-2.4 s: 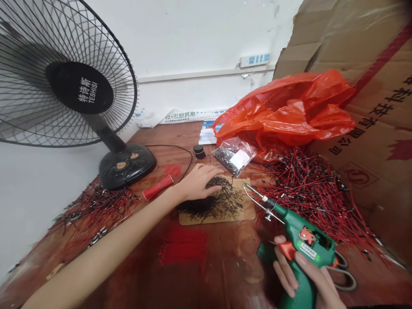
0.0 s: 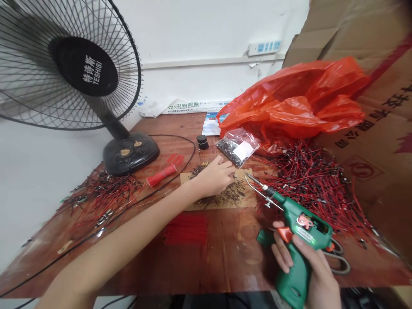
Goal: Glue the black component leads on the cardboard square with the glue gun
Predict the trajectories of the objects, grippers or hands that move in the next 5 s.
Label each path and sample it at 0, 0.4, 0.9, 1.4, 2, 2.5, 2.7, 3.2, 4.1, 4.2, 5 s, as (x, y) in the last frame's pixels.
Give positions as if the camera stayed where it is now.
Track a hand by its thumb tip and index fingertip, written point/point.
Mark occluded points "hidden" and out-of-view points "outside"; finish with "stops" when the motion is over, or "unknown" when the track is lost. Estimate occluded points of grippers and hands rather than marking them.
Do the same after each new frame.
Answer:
green soldering (glue) gun: (303, 228) (305, 230) (305, 230) (305, 227) (302, 227) (302, 227) (302, 226) (303, 229) (290, 231) (290, 231) (301, 236)
small component with black lead: hidden (232, 175) (222, 195) hidden hidden (232, 204) stops
left hand: (229, 183)/(229, 183) (233, 176)/(232, 176) (224, 199)/(221, 199) (217, 206)/(220, 208) (228, 205)/(227, 205) (232, 204)/(229, 207) (231, 204)/(228, 209) (225, 200)/(223, 199) (199, 215)/(199, 219) (200, 213)/(200, 217) (223, 208)/(227, 205)
right hand: (293, 234)/(287, 223) (297, 234)/(290, 225) (297, 236)/(289, 226) (297, 236)/(289, 229) (294, 235)/(288, 227) (294, 235)/(288, 227) (294, 234)/(287, 225) (296, 236)/(291, 227) (288, 239)/(275, 241) (285, 239)/(274, 239) (291, 244)/(281, 237)

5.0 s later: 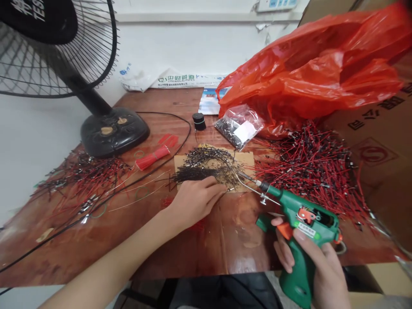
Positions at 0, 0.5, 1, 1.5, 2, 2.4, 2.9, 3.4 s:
green soldering (glue) gun: (305, 221) (304, 221) (305, 221) (308, 231) (304, 227) stops
left hand: (221, 193)/(224, 189) (226, 191)/(223, 190) (226, 192)/(222, 191) (224, 192)/(221, 194) (225, 193)/(221, 197) stops
right hand: (294, 229)/(283, 222) (294, 230)/(283, 222) (292, 227)/(280, 220) (300, 242)/(303, 264) (301, 242)/(293, 248) (298, 240)/(297, 255) (299, 240)/(287, 244) (299, 241)/(293, 251)

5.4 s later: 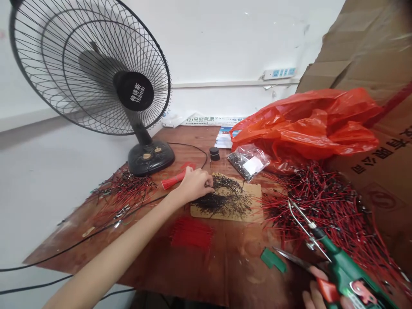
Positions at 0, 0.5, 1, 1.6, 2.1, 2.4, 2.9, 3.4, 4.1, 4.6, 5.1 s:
small component with black lead: hidden (211, 174) (230, 210) (233, 215) (231, 209) (236, 216) (239, 217) hidden hidden (240, 215) (240, 215)
short red wire: hidden hidden hidden hidden hidden hidden hidden hidden (215, 221) (239, 218) hidden
left hand: (214, 189)/(208, 187) (213, 174)/(209, 177) (230, 210)/(225, 213) (233, 214)/(230, 213) (232, 212)/(226, 214) (235, 214)/(230, 219) (237, 217)/(231, 221) (206, 227)/(207, 226) (214, 221)/(213, 222) (239, 221)/(235, 220) (239, 223)/(234, 222)

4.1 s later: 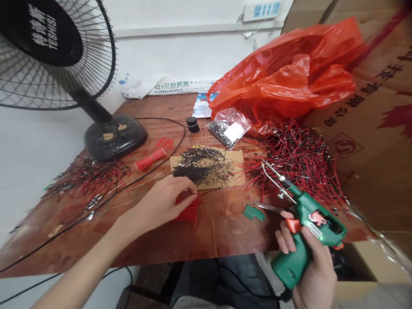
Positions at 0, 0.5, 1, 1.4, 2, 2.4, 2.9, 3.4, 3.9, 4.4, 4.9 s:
short red wire: (196, 194) (221, 187) hidden hidden hidden hidden hidden hidden hidden hidden hidden
left hand: (195, 195)/(194, 196) (221, 189)/(218, 189) (221, 191)/(217, 191) (218, 187)/(212, 192) (216, 186)/(214, 184) (214, 184)/(212, 185) (221, 191)/(218, 190) (217, 185)/(214, 187) (217, 185)/(213, 187) (217, 186)/(213, 185) (216, 186)/(214, 184)

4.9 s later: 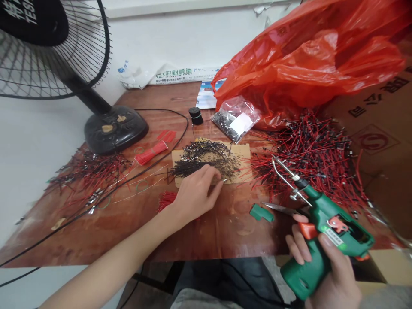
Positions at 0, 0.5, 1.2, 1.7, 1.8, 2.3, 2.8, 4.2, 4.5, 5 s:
green soldering (glue) gun: (332, 227) (331, 226) (331, 225) (332, 225) (332, 226) (332, 226) (331, 226) (293, 213) stops
left hand: (220, 183)/(218, 180) (214, 183)/(218, 181) (219, 195)/(218, 197) (219, 195)/(218, 197) (219, 194)/(218, 197) (219, 193)/(219, 192) (217, 185)/(220, 183) (217, 188)/(218, 186) stops
right hand: (320, 234)/(311, 218) (320, 233)/(310, 216) (318, 234)/(306, 219) (318, 234)/(307, 218) (319, 235)/(306, 219) (320, 233)/(307, 218) (320, 235)/(310, 220) (288, 227)/(277, 235) (287, 226)/(280, 239) (285, 223)/(288, 248)

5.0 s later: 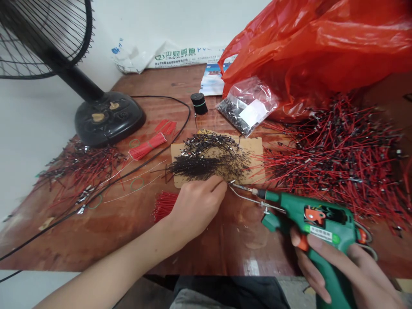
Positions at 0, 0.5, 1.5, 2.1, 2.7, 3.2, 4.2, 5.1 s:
green soldering (glue) gun: (316, 223) (314, 221) (320, 223) (314, 222) (314, 223) (313, 224) (316, 230) (316, 232)
right hand: (308, 238)/(310, 269) (309, 236)/(299, 250) (318, 239)/(301, 247) (309, 233)/(291, 235) (308, 234)/(290, 234) (309, 237)/(291, 239) (309, 245)/(291, 245) (308, 245)/(294, 251)

